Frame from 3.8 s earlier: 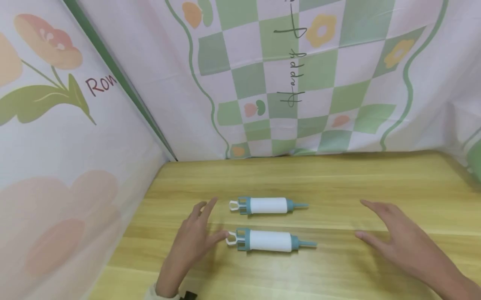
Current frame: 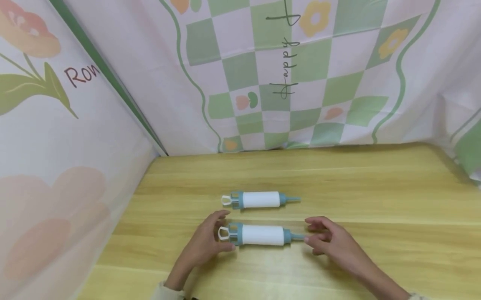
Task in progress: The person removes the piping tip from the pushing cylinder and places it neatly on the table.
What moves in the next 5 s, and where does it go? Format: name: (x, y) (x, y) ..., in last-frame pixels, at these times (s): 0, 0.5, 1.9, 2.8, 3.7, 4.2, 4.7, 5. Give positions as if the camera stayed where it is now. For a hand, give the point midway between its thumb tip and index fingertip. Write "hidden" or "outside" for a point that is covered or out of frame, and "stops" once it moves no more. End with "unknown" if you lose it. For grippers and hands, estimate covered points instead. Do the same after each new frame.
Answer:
white piping cylinder with teal plunger end: (257, 234) (257, 234) (257, 233) (258, 233) (267, 224) (270, 221) (272, 218) (273, 215)
long thin teal piping tip: (299, 237) (299, 237) (299, 235) (300, 234) (313, 223) (318, 221) (322, 218) (324, 214)
teal screw collar ring: (287, 237) (287, 237) (287, 234) (289, 233) (300, 224) (304, 221) (308, 218) (308, 214)
left hand: (242, 229) (245, 229) (252, 233) (253, 232) (261, 225) (262, 220) (265, 217) (265, 214)
right hand: (315, 229) (307, 231) (296, 232) (297, 231) (308, 220) (311, 217) (317, 214) (319, 209)

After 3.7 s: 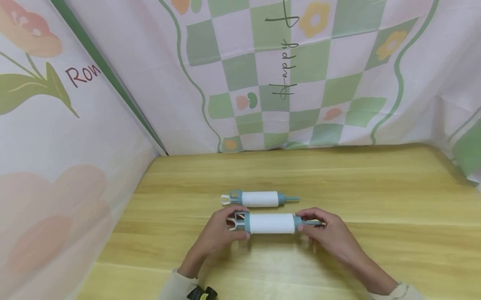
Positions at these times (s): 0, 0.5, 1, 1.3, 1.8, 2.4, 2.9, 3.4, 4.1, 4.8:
white piping cylinder with teal plunger end: (265, 223) (268, 221) (271, 217) (272, 214) (270, 215) (271, 217) (269, 217) stops
long thin teal piping tip: (311, 223) (316, 221) (320, 218) stops
teal screw collar ring: (298, 223) (302, 221) (306, 218) (306, 214) (306, 216) (307, 217) (304, 217) stops
left hand: (260, 224) (261, 220) (264, 216) (263, 213) (262, 214) (263, 214) (261, 215) (259, 215) stops
right hand: (306, 220) (309, 217) (315, 214) (317, 209) (316, 207) (315, 212) (313, 211) (312, 211) (313, 206) (313, 206)

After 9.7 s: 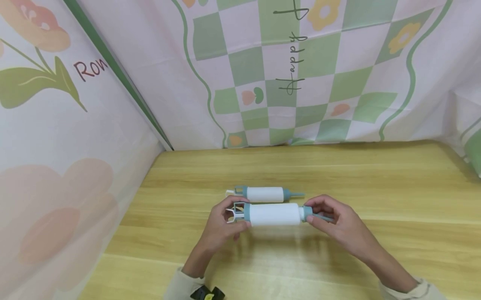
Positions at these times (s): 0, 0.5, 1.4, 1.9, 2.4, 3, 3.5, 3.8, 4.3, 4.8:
white piping cylinder with teal plunger end: (268, 214) (267, 213) (271, 222) (268, 223) (262, 226) (259, 225) stops
left hand: (258, 213) (258, 213) (258, 226) (255, 228) (254, 230) (253, 228) (254, 224) (252, 221) (260, 211) (278, 211)
right hand: (316, 212) (320, 211) (328, 212) (329, 213) (326, 212) (323, 213) stops

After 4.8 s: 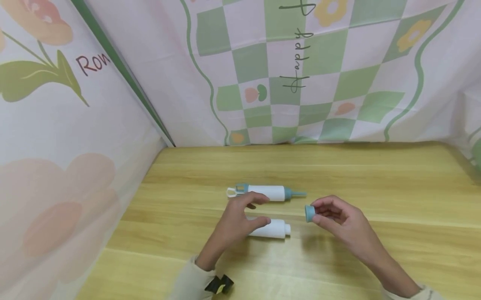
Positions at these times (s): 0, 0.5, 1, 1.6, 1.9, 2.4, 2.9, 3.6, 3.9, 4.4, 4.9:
long thin teal piping tip: (319, 213) (317, 214) (314, 215) (313, 217) (314, 217) (312, 218) (309, 215) (307, 216) (305, 216) (301, 217) (299, 214)
teal screw collar ring: (310, 213) (307, 213) (305, 214) (304, 216) (304, 216) (299, 212) stops
left hand: (279, 210) (298, 212) (309, 216) (311, 218) (313, 218) (308, 215) stops

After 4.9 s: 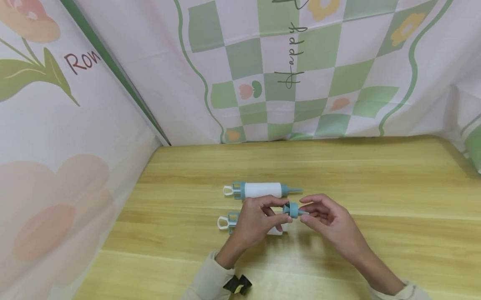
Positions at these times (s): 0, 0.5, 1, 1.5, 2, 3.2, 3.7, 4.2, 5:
long thin teal piping tip: (296, 211) (296, 212) (291, 211) (293, 210) (298, 212) (316, 219) (325, 222) (330, 228) (330, 229)
teal screw collar ring: (294, 210) (295, 210) (298, 211) (304, 211) (317, 210) (351, 215) (351, 218) (355, 225) (355, 228)
left hand: (301, 211) (302, 212) (304, 212) (303, 210) (302, 214) (321, 223) (328, 227) (335, 233) (333, 231)
right hand: (311, 209) (308, 210) (311, 209) (314, 209) (326, 209) (359, 215) (359, 218) (363, 227) (361, 229)

